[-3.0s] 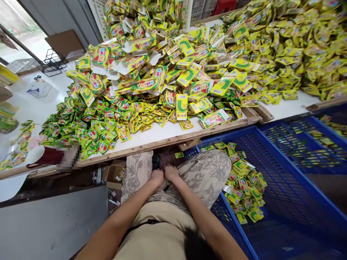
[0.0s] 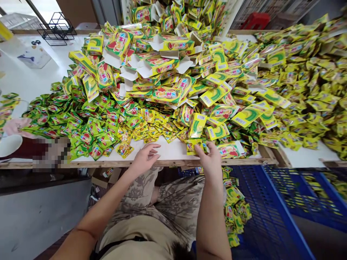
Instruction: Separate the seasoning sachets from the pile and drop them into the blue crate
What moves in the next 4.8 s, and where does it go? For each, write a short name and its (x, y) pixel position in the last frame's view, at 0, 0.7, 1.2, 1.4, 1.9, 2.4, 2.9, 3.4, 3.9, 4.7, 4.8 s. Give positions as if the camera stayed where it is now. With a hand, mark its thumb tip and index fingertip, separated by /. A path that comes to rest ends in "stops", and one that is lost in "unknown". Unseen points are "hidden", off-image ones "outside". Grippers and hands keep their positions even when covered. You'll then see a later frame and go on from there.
yellow-green small carton: (197, 126) (160, 149) (152, 150) (153, 147) (148, 148) (153, 150) (154, 147) (152, 145) (155, 147) stops
bunch of green and yellow sachets: (195, 147) (172, 154) (176, 145) (173, 143) (167, 146) (168, 144) (162, 143) (156, 141) hidden hidden hidden
left hand: (158, 154)/(160, 147) (153, 144)/(154, 136) (150, 147)/(152, 143) (146, 144)/(149, 140) (142, 143)/(144, 141) (151, 150)/(152, 144) (157, 153)/(156, 137) (159, 151)/(153, 134) (159, 152)/(159, 137) (157, 156)/(154, 145) (158, 154)/(154, 145)
right hand: (195, 144)/(197, 141) (176, 154)/(169, 154) (177, 143)/(182, 140) (173, 142)/(178, 138) (168, 147)/(170, 150) (169, 143)/(171, 139) (164, 142)/(166, 141) (160, 143)/(164, 142) (158, 145)/(162, 151) (161, 145)/(159, 147) (163, 141)/(161, 143)

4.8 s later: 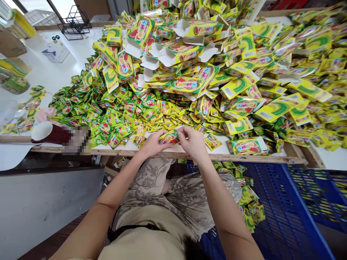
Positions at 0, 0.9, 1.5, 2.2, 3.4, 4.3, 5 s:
left hand: (174, 145)/(170, 136) (172, 139)/(175, 136) (172, 142)/(171, 138) (173, 144)/(169, 139) (173, 144)/(169, 138) (171, 128)/(179, 131) (178, 137)/(175, 131)
right hand: (180, 132)/(177, 135) (177, 135)/(178, 139) (177, 128)/(175, 132) (173, 131)/(170, 136) (173, 131)/(169, 136) (179, 134)/(181, 132) (179, 134)/(179, 132)

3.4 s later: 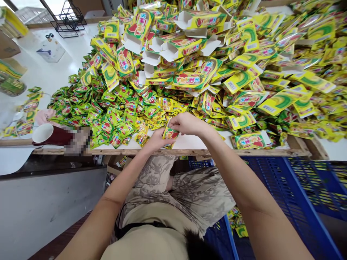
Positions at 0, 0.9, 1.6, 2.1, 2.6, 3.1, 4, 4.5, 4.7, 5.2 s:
yellow-green small carton: (170, 134) (177, 138) (177, 139) (178, 138) stops
left hand: (177, 141)/(172, 135) (175, 125)/(182, 128) (182, 134)/(178, 129) (174, 132)/(174, 128) (178, 138)/(176, 134) (180, 138)/(175, 133) (178, 135)/(175, 131) (179, 139)/(176, 134) (181, 133)/(178, 131) (181, 131)/(177, 130)
right hand: (176, 128)/(173, 134) (183, 131)/(185, 129) (183, 131)/(183, 129) (183, 132)/(181, 129) (184, 136)/(183, 135) (186, 127)/(186, 135) (183, 135)/(179, 130) (182, 138)/(178, 133) (180, 135)/(178, 130) (181, 131)/(178, 128)

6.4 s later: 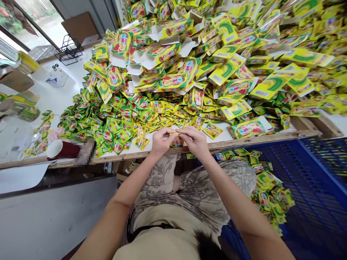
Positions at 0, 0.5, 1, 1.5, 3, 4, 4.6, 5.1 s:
yellow-green small carton: (196, 98) (196, 98) (196, 98) (196, 98) (196, 98) (174, 124) (161, 133) (170, 141)
bunch of green and yellow sachets: hidden hidden (139, 120) (172, 132) (176, 135) (182, 138) (186, 134) (183, 126)
left hand: (179, 135)/(176, 134) (152, 123)/(151, 114) (141, 119)/(142, 116) (173, 138)/(167, 129) (173, 137)/(166, 138) (172, 122)/(180, 129) (168, 133)/(168, 133) (175, 143)/(174, 138)
right hand: (178, 134)/(172, 132) (253, 138)/(251, 134) (189, 141)/(186, 141) (174, 132)/(180, 132) (173, 139)/(177, 133) (182, 134)/(180, 135) (186, 135)/(188, 132) (179, 129)/(181, 124)

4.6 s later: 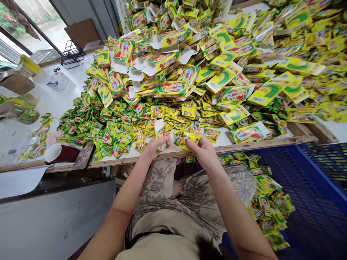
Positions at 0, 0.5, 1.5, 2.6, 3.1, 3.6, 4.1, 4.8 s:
yellow-green small carton: (162, 137) (170, 145) (173, 141) (168, 140) (170, 141) (168, 141) stops
bunch of green and yellow sachets: (187, 139) (183, 130) (178, 131) hidden hidden hidden hidden hidden
left hand: (168, 138)/(168, 137) (175, 147)/(175, 142) (176, 140)/(176, 139) (173, 141)/(171, 135) (173, 142)/(173, 136) (173, 142)/(174, 135) (175, 146)/(171, 141) (172, 142)/(170, 136)
right hand: (186, 140)/(188, 137) (179, 134)/(181, 129) (182, 132)/(174, 130) (170, 133)/(162, 129) (172, 132)/(169, 131) (170, 136)/(171, 138) (172, 136)/(168, 137) (175, 130)/(174, 124)

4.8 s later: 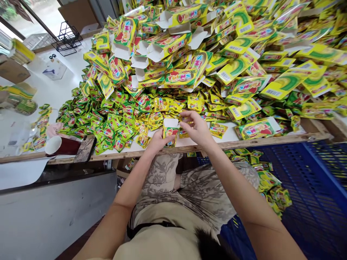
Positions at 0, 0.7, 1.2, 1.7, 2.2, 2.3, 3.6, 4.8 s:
yellow-green small carton: (170, 135) (170, 136) (169, 137) (170, 139) (170, 137) (171, 137) (174, 136) (177, 137)
left hand: (176, 136)/(173, 130) (170, 127)/(175, 125) (167, 132)/(172, 126) (166, 135)/(167, 131) (169, 132)/(166, 129) (169, 132)/(167, 128) (171, 135)/(165, 130) (174, 131)/(172, 130)
right hand: (180, 123)/(179, 117) (176, 126)/(175, 126) (169, 128)/(173, 126) (172, 135)/(173, 133) (173, 131)/(171, 130) (174, 131)/(171, 129) (176, 125)/(180, 129) (176, 129)/(177, 131)

